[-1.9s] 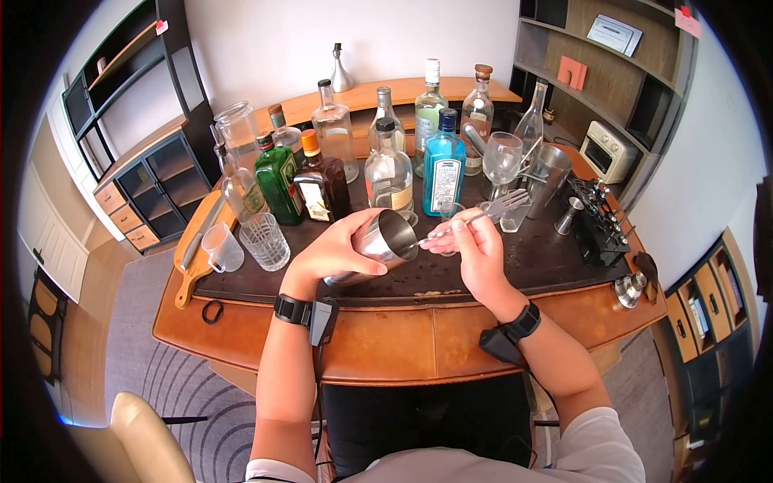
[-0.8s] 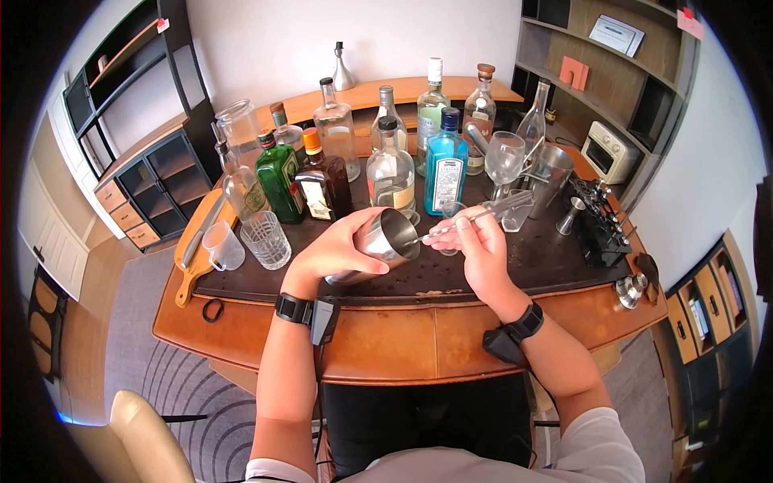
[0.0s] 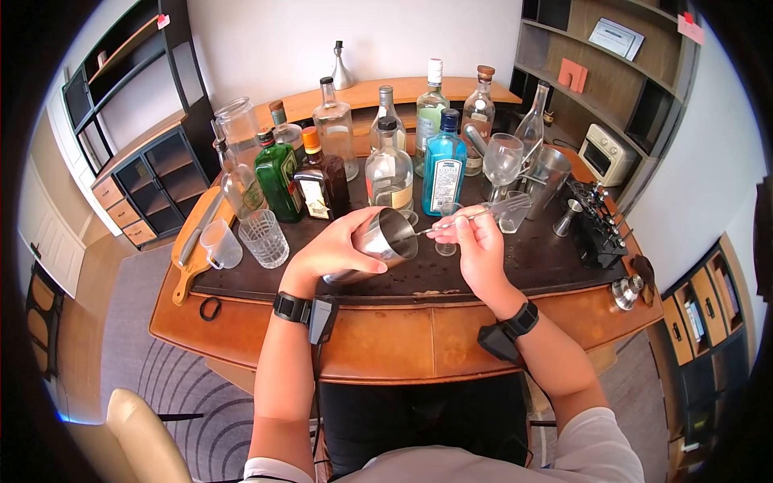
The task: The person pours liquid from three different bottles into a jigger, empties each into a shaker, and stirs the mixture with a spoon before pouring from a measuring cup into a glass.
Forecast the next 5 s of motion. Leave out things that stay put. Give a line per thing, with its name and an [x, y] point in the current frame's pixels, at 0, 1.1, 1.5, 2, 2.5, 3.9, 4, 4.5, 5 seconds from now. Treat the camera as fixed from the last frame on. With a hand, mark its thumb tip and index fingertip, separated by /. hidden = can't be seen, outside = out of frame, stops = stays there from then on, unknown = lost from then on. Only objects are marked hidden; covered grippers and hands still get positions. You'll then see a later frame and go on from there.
right hand: [461, 216]/[451, 220] [462, 216]/[453, 220] [467, 211]/[457, 215] [470, 209]/[460, 214] [470, 208]/[461, 214] [477, 209]/[468, 213] [479, 207]/[469, 211] [476, 210]/[469, 214] [473, 211]/[466, 215]

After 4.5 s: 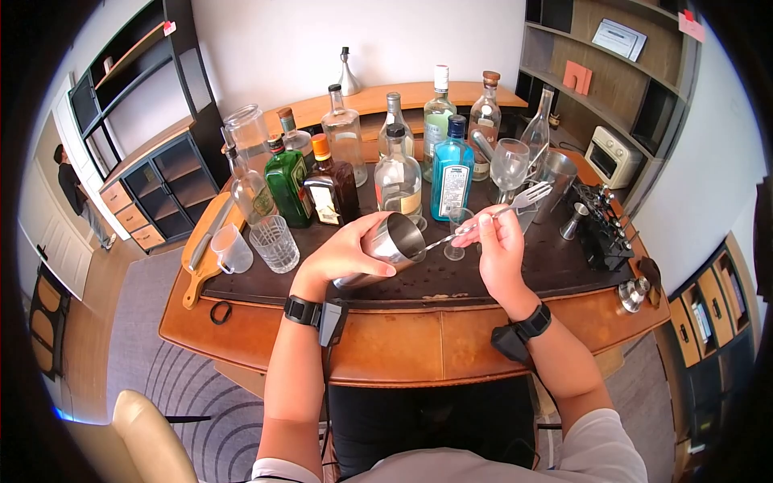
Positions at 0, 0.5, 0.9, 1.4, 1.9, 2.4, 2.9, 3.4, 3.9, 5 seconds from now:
twisted bar spoon with fork end: [463, 232] [462, 231] [461, 229] [464, 227] [465, 223] [465, 222] [469, 218] [499, 207] [493, 216] [506, 192]
right hand: [483, 215]/[476, 219] [480, 216]/[473, 220] [480, 216]/[472, 219] [484, 214]/[478, 216] [487, 210]/[480, 213] [487, 209]/[479, 213] [493, 207]/[485, 210] [532, 200]/[522, 200] [523, 204]/[514, 206] [558, 176]/[547, 179]

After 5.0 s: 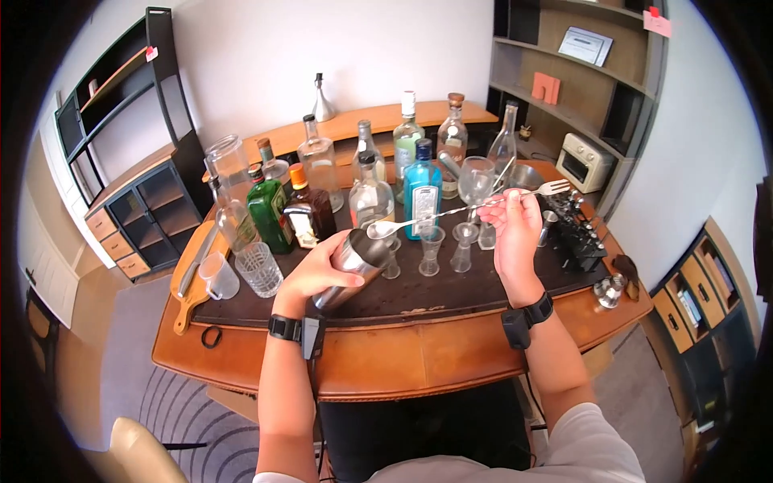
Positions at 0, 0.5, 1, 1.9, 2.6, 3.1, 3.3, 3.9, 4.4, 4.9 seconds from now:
steel cocktail shaker tin: [351, 266] [351, 270] [349, 269] [358, 249] [539, 232] [535, 228] [536, 227] [518, 241] [324, 194] [276, 212]
twisted bar spoon with fork end: [471, 208] [583, 150] [543, 173] [541, 181] stops
left hand: [363, 283]/[365, 235] [361, 283]/[364, 236] [359, 282]/[362, 235] [355, 274]/[353, 217] [334, 234]/[332, 223] [334, 237]/[332, 223] [336, 239]/[335, 224] [346, 234]/[351, 236] [395, 288]/[393, 290] [402, 312]/[397, 315]
right hand: [518, 189]/[508, 193] [603, 135]/[599, 137] [544, 161]/[546, 167] [351, 291]/[382, 227] [523, 251]/[556, 213] [522, 241]/[555, 210] [520, 242]/[555, 213] [502, 265]/[529, 219] [316, 224]/[341, 148] [284, 234]/[274, 179]

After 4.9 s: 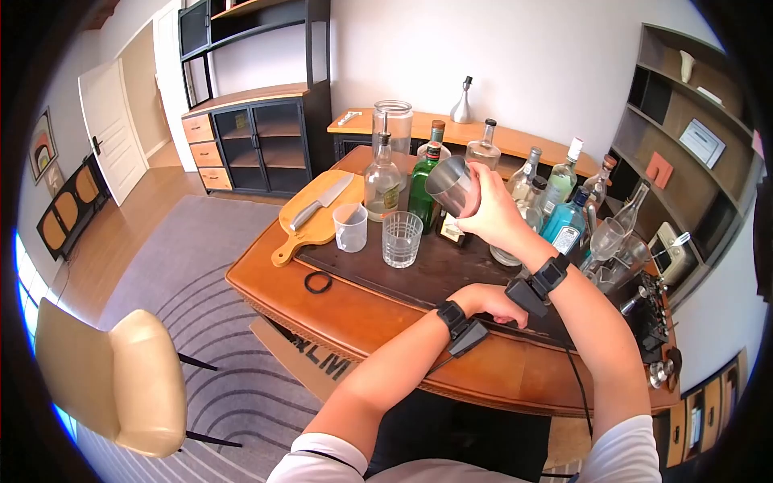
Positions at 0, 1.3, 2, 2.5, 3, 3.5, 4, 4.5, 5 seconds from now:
left hand: [525, 327]/[517, 328] [533, 308]/[531, 301] [534, 308]/[528, 305] [532, 307]/[528, 305] [530, 307]/[528, 305] [538, 307]/[529, 307] [531, 307]/[528, 306] [537, 307]/[529, 303] [537, 306]/[531, 303]
right hand: [462, 219]/[472, 167] [470, 214]/[461, 174] [469, 210]/[457, 175] [470, 207]/[459, 172] [470, 208]/[459, 172] [470, 207]/[459, 174] [471, 207]/[458, 174] [470, 206]/[455, 174] [468, 206]/[451, 174]

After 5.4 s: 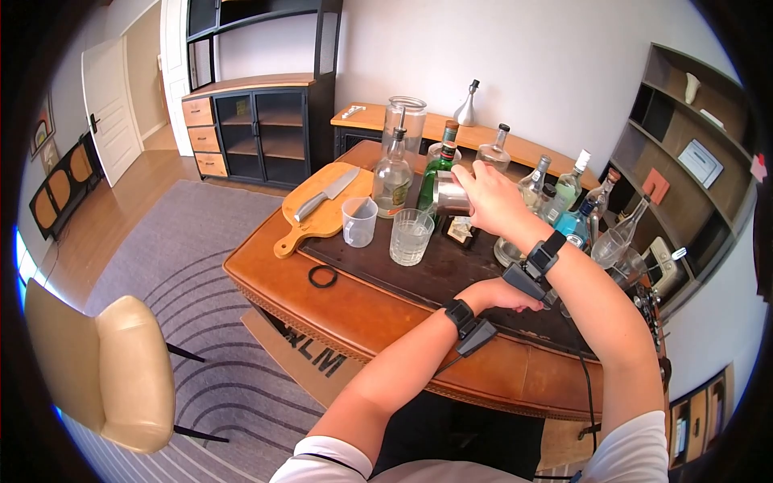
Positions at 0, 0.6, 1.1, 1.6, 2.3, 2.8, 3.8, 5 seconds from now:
steel cocktail shaker tin: [473, 193] [441, 184] [444, 179] [465, 180] [649, 318] [629, 309] stops
cut-pattern glass tumbler: [411, 238] [411, 238] [411, 238] [411, 238] [411, 238] [411, 238] [411, 238] [405, 212]
left hand: [539, 309]/[536, 306] [542, 308]/[534, 310] [543, 306]/[533, 309] [536, 309]/[535, 307] [536, 289]/[542, 285] [523, 254]/[527, 248] [504, 344]/[498, 360] [420, 217]/[387, 188]
right hand: [478, 204]/[460, 175] [435, 188]/[414, 177] [434, 184]/[416, 174] [468, 195]/[458, 156] [638, 323]/[659, 303] [618, 316]/[642, 305] [605, 347]/[615, 348] [593, 358]/[600, 354]

